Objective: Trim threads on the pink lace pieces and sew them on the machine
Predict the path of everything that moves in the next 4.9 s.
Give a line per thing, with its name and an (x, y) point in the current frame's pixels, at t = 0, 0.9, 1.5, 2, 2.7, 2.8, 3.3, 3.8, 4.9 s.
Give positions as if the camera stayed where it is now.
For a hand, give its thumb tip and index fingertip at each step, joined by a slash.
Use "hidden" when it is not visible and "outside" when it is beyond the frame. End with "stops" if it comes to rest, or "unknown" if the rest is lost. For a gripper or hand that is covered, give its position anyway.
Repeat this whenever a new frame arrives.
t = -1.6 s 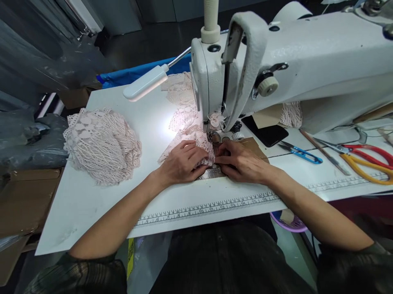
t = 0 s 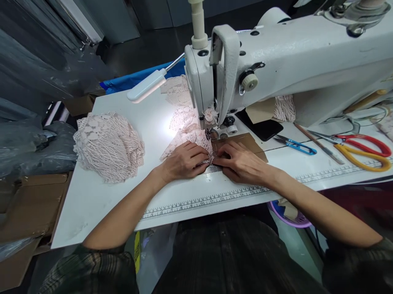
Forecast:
pink lace piece: (189, 147) (189, 146) (189, 146) (187, 145) (185, 142) (186, 141) (184, 140) (187, 139) (188, 142)
left hand: (208, 164)/(209, 161) (208, 163)/(210, 161) (207, 164)/(210, 162) (206, 164)/(209, 164) (204, 157)/(208, 156) (203, 156)/(208, 155) (197, 145)/(202, 143) (206, 156)/(208, 154) (207, 157)/(208, 157)
right hand: (223, 167)/(212, 164) (223, 155)/(211, 152) (223, 154)/(210, 151) (222, 155)/(209, 152) (219, 152)/(208, 145) (218, 152)/(208, 145) (221, 152)/(208, 146) (223, 158)/(209, 156) (225, 149)/(213, 147)

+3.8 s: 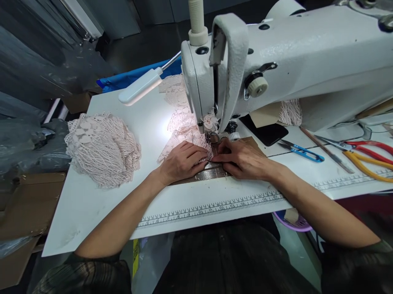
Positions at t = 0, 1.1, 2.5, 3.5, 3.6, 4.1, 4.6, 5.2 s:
pink lace piece: (186, 144) (187, 148) (182, 142) (179, 137) (180, 137) (179, 131) (179, 127) (178, 131)
left hand: (206, 162)/(208, 159) (207, 163)/(207, 163) (206, 165)/(207, 152) (205, 166)/(206, 142) (205, 165)/(206, 142) (199, 144)/(202, 140) (185, 138)/(183, 128) (101, 168)/(102, 167)
right hand: (223, 164)/(209, 162) (226, 155)/(213, 152) (219, 156)/(210, 150) (220, 147)/(222, 144) (222, 147)/(221, 142) (225, 147)/(220, 140) (225, 147)/(220, 142) (225, 151)/(221, 142)

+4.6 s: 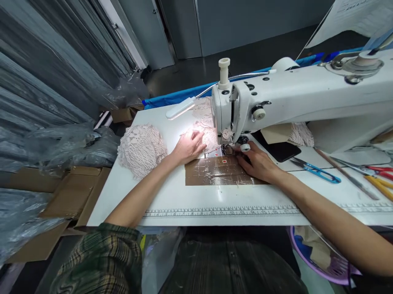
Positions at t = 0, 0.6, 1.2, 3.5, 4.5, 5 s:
pink lace piece: hidden (140, 156) (197, 183) (142, 192) stops
pink lace piece: hidden hidden hidden (184, 161) (206, 177) (207, 177)
left hand: (205, 147)/(203, 138) (143, 161)/(142, 161) (201, 183)/(204, 182) (182, 158)/(185, 160) (202, 151)/(199, 152) (212, 144)/(213, 143)

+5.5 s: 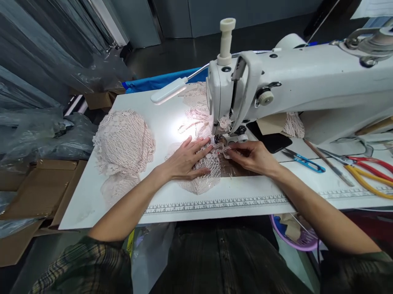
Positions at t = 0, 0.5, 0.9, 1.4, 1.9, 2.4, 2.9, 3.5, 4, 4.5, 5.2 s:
left hand: (210, 172)/(215, 148) (214, 171)/(215, 165) (211, 173)/(213, 174) (210, 173)/(214, 172) (214, 176)/(215, 172) (212, 174)/(215, 173) (214, 176)/(216, 172) (214, 175)/(214, 168) (211, 168)/(210, 155) (213, 168)/(212, 154) (213, 167)/(213, 153)
right hand: (229, 154)/(225, 154) (222, 161)/(217, 159) (221, 162)/(213, 154) (224, 161)/(213, 156) (227, 159)/(215, 151) (230, 156)/(218, 150) (229, 159)/(216, 153) (227, 166)/(214, 165) stops

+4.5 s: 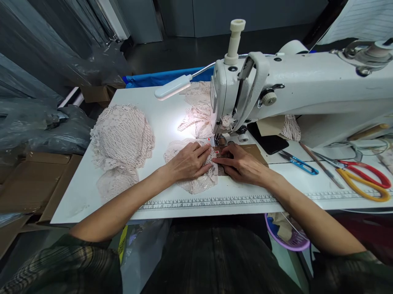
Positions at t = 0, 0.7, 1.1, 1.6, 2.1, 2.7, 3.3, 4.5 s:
pink lace piece: (192, 164) (191, 164) (191, 165) (192, 160) (192, 160) (192, 160) (192, 159) (192, 152)
left hand: (212, 166)/(211, 153) (212, 165)/(212, 152) (213, 162)/(213, 152) stops
right hand: (224, 166)/(213, 162) (224, 166)/(212, 162) (223, 167)/(212, 163) (224, 164)/(214, 161) (224, 162)/(214, 160) (222, 163)/(213, 159) (223, 162)/(215, 157) (230, 149)/(227, 147)

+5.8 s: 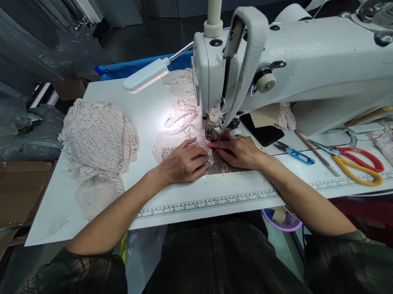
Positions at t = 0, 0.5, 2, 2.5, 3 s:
pink lace piece: (181, 149) (181, 150) (179, 142) (179, 139) (178, 137)
left hand: (208, 165)/(209, 163) (208, 171)/(208, 164) (203, 159)/(207, 149) (202, 155)/(205, 145) (204, 155)/(205, 139)
right hand: (217, 153)/(208, 145) (219, 156)/(207, 151) (218, 153)/(209, 147) (219, 152)/(209, 144) (222, 141)/(219, 146)

